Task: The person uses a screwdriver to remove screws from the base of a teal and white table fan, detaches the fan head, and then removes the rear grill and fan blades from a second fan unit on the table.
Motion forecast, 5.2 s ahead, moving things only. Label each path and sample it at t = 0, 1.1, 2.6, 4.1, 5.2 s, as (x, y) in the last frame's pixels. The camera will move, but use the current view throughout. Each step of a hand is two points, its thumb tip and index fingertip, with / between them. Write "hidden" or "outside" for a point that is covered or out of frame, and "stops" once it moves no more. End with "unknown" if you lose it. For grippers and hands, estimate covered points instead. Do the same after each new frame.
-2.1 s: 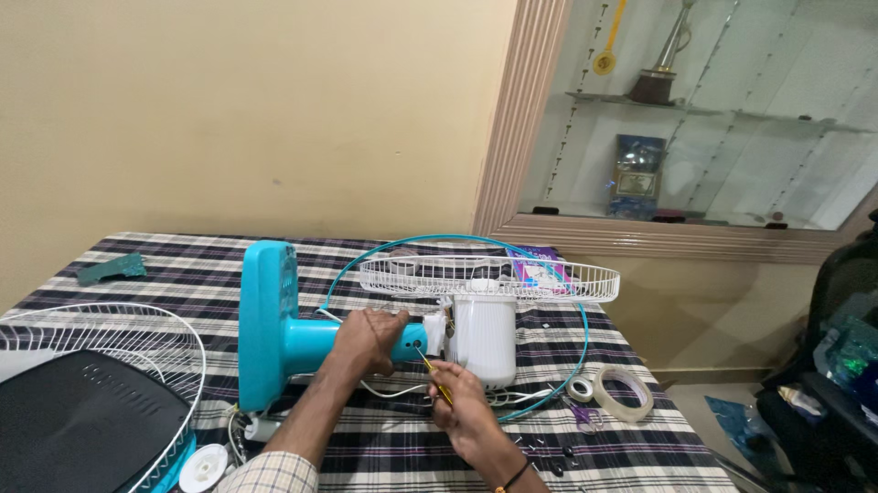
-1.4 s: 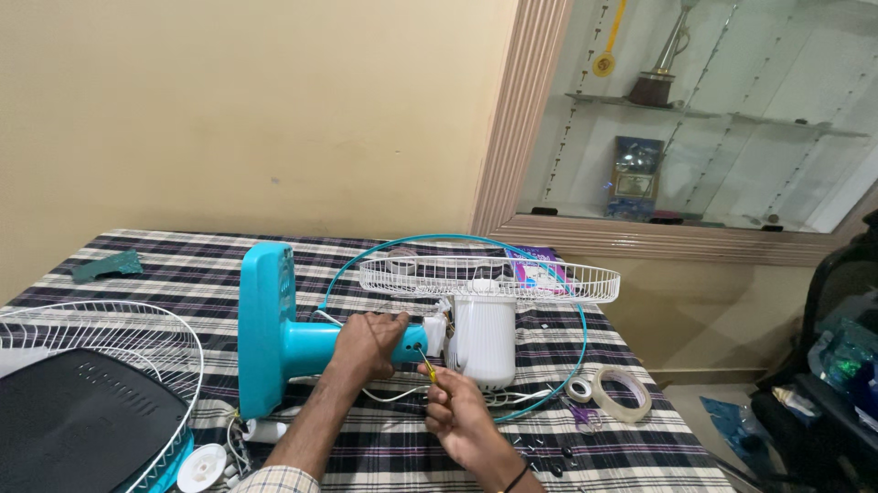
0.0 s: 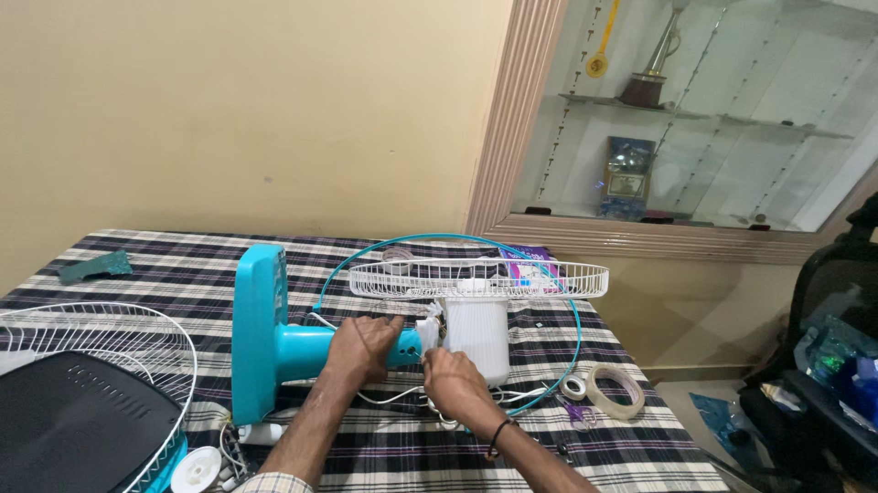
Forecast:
right hand: (427, 361)/(430, 374) (433, 392)/(420, 395) (428, 393)/(407, 394) (438, 397)/(419, 404) (423, 392)/(418, 389)

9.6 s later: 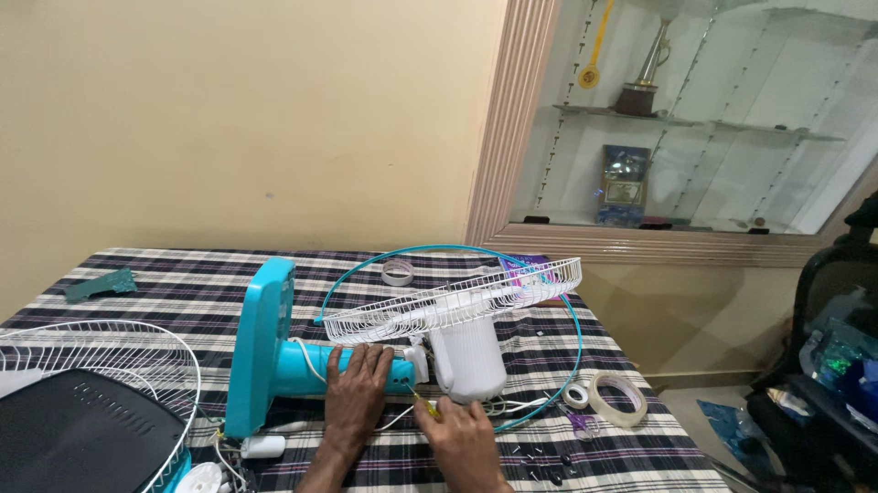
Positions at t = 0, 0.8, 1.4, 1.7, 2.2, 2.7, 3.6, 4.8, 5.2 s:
right hand: (432, 414)/(422, 399) (432, 402)/(423, 407) (431, 396)/(429, 398) (433, 413)/(424, 393) (444, 412)/(424, 414) (437, 406)/(415, 411) (427, 417)/(418, 396) (426, 404)/(425, 400) (423, 404)/(425, 397)

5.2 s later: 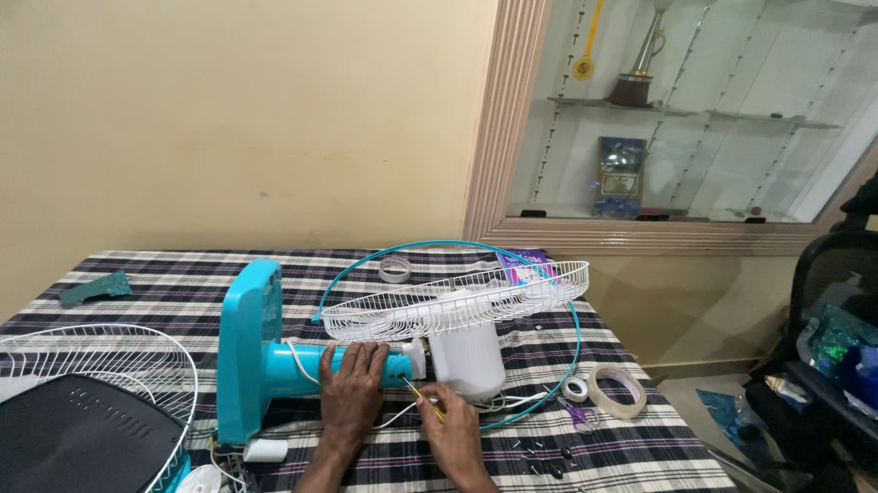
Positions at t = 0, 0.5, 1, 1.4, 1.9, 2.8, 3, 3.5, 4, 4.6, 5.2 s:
yellow-handled screwdriver: (427, 403) (413, 400) (415, 397) (414, 389) (424, 389) (438, 414) (434, 426) (441, 451) stops
left hand: (368, 370)/(382, 345) (368, 370)/(382, 345) (369, 369)/(383, 345) (367, 369)/(383, 345) (368, 367)/(382, 345) (369, 369)/(384, 347) (369, 372)/(390, 346) (371, 377)/(381, 346) (382, 399)/(381, 339) (374, 386)/(387, 338) (388, 371)/(378, 341)
right hand: (421, 400)/(422, 393) (420, 401)/(414, 390) (427, 413)/(418, 390) (436, 411)/(425, 388) (427, 416)/(413, 382) (440, 425)/(436, 401) (437, 436)/(437, 409) (421, 385)/(424, 381) (450, 375)/(496, 339) (452, 388)/(485, 344) unknown

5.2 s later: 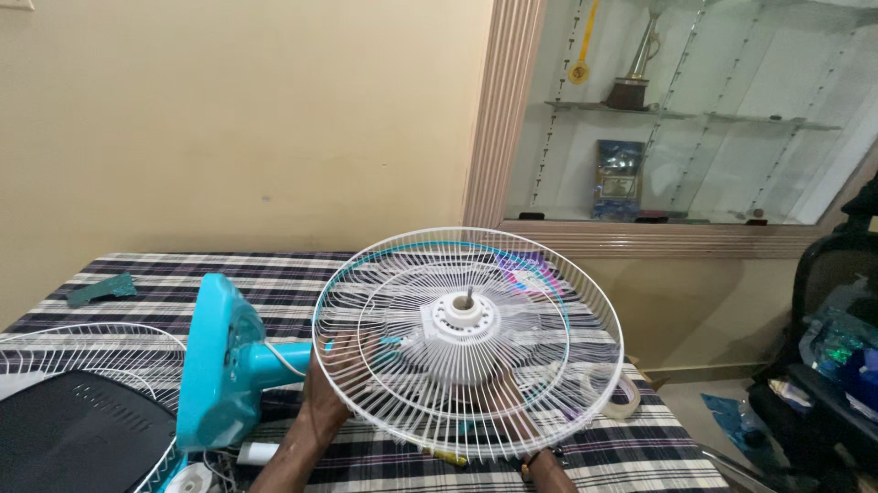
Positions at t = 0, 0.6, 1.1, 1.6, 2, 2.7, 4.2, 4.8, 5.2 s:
yellow-handled screwdriver: (439, 453) (439, 453) (439, 453) (439, 453) (439, 453) (439, 453) (410, 405) (403, 407) (402, 406)
left hand: (384, 370)/(374, 340) (390, 382)/(389, 330) (404, 390)/(385, 338) (402, 383)/(388, 338) (405, 381)/(393, 333) (389, 326)/(394, 318) (378, 391)/(387, 337) (372, 392)/(371, 363) (373, 391)/(375, 360)

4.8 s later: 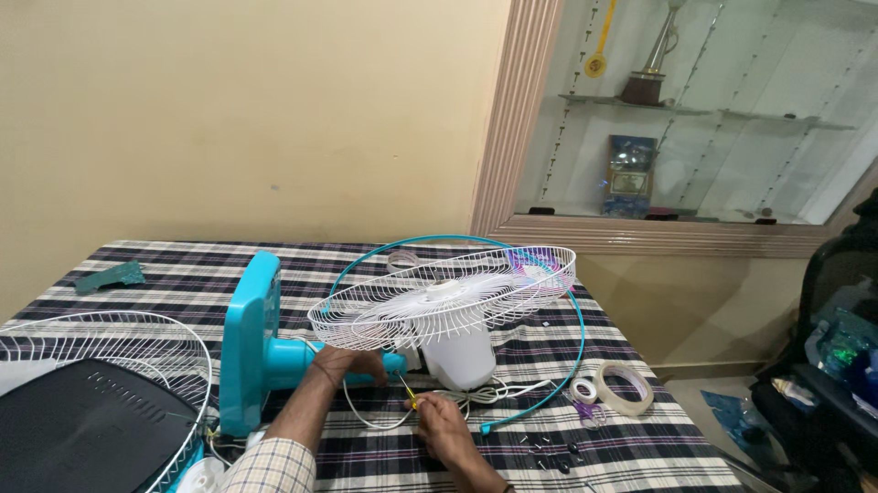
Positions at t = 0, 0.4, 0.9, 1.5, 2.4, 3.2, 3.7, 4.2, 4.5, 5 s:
left hand: (379, 384)/(378, 355) (381, 383)/(382, 353) (379, 385)/(385, 343) (378, 387)/(397, 336) stops
right hand: (421, 400)/(407, 409) (417, 401)/(414, 406) (431, 417)/(415, 388) (408, 395)/(411, 391) (421, 407)/(416, 403) (407, 427)/(409, 399) (417, 398)/(405, 401) (422, 415)/(409, 388) (430, 405)/(411, 386) (425, 398)/(412, 397)

